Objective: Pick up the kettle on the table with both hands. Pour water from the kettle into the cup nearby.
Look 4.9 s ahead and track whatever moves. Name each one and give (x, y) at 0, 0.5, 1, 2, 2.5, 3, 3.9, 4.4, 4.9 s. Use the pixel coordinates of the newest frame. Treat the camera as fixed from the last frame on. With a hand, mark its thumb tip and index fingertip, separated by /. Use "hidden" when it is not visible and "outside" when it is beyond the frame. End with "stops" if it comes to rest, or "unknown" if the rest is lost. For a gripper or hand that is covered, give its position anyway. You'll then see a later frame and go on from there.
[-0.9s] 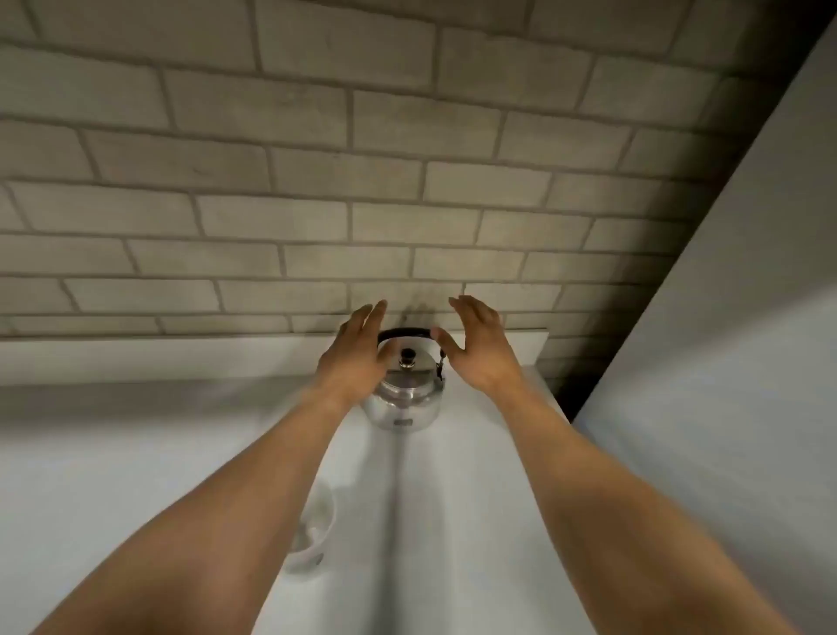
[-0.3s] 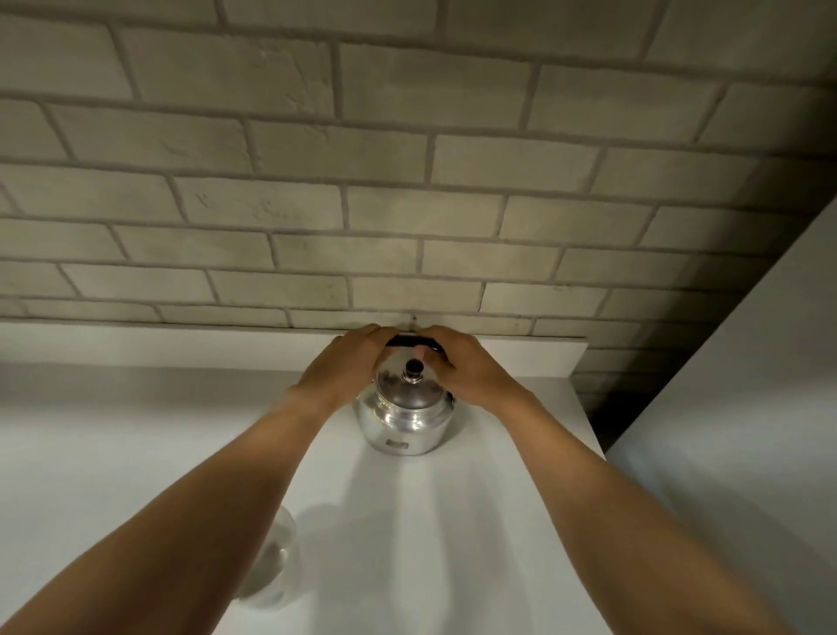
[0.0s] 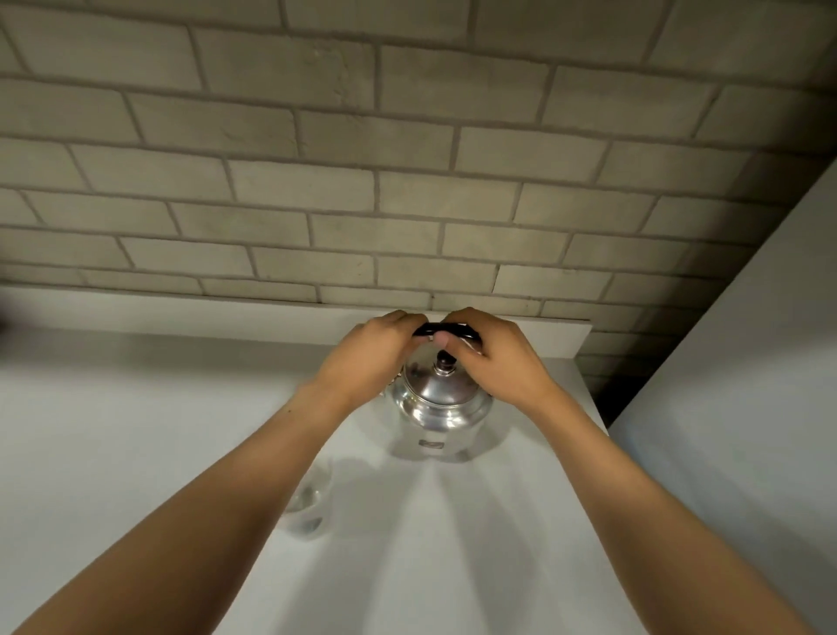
silver kettle with black handle: (439, 403) (437, 543) (420, 580) (390, 514) (408, 512) (421, 512) (407, 506) (406, 504) (394, 501)
left hand: (422, 334)/(421, 332) (437, 516)/(437, 482) (438, 544)/(422, 481) (403, 486)/(374, 433) (409, 483)/(378, 426) (410, 483)/(382, 428) (396, 482)/(374, 429) (394, 482)/(373, 429) (382, 481)/(365, 425)
right hand: (438, 331)/(437, 328) (437, 416)/(442, 409) (407, 443)/(413, 425) (281, 425)/(305, 402) (274, 424)/(308, 397) (272, 431)/(314, 397) (262, 438)/(306, 409) (262, 434)/(308, 406) (255, 430)/(296, 401)

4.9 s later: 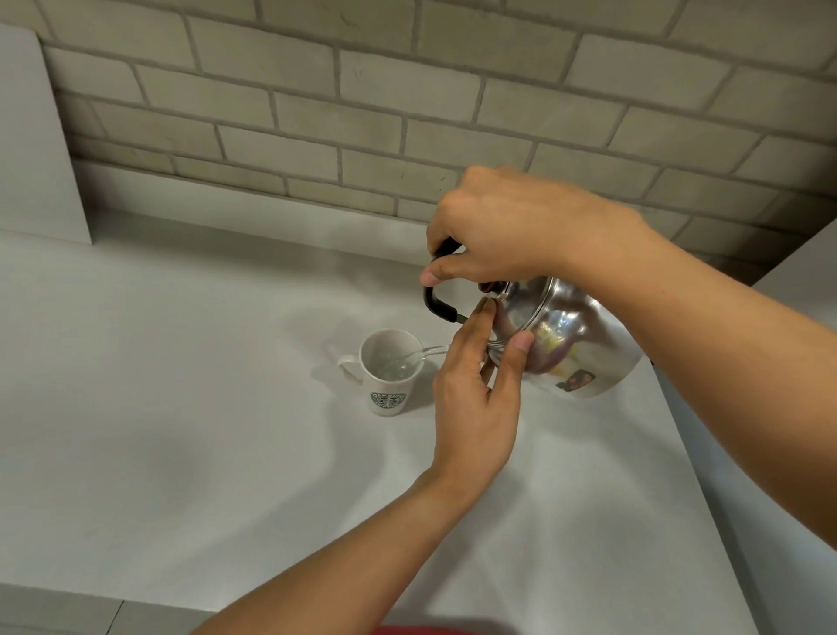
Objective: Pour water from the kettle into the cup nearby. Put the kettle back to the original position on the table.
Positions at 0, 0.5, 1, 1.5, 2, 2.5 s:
silver kettle with black handle: (558, 327) (544, 347) (514, 376) (524, 379) (493, 294) (486, 281)
left hand: (519, 332)/(490, 296) (518, 349)/(490, 308) (473, 337)/(456, 321) (507, 309)/(519, 290) (474, 238)/(482, 223) (471, 232)/(478, 221)
right hand: (414, 279)/(440, 264) (429, 276)/(448, 268) (509, 295)/(509, 281) (545, 307)/(535, 294) (545, 257)/(531, 257) (529, 251)/(518, 247)

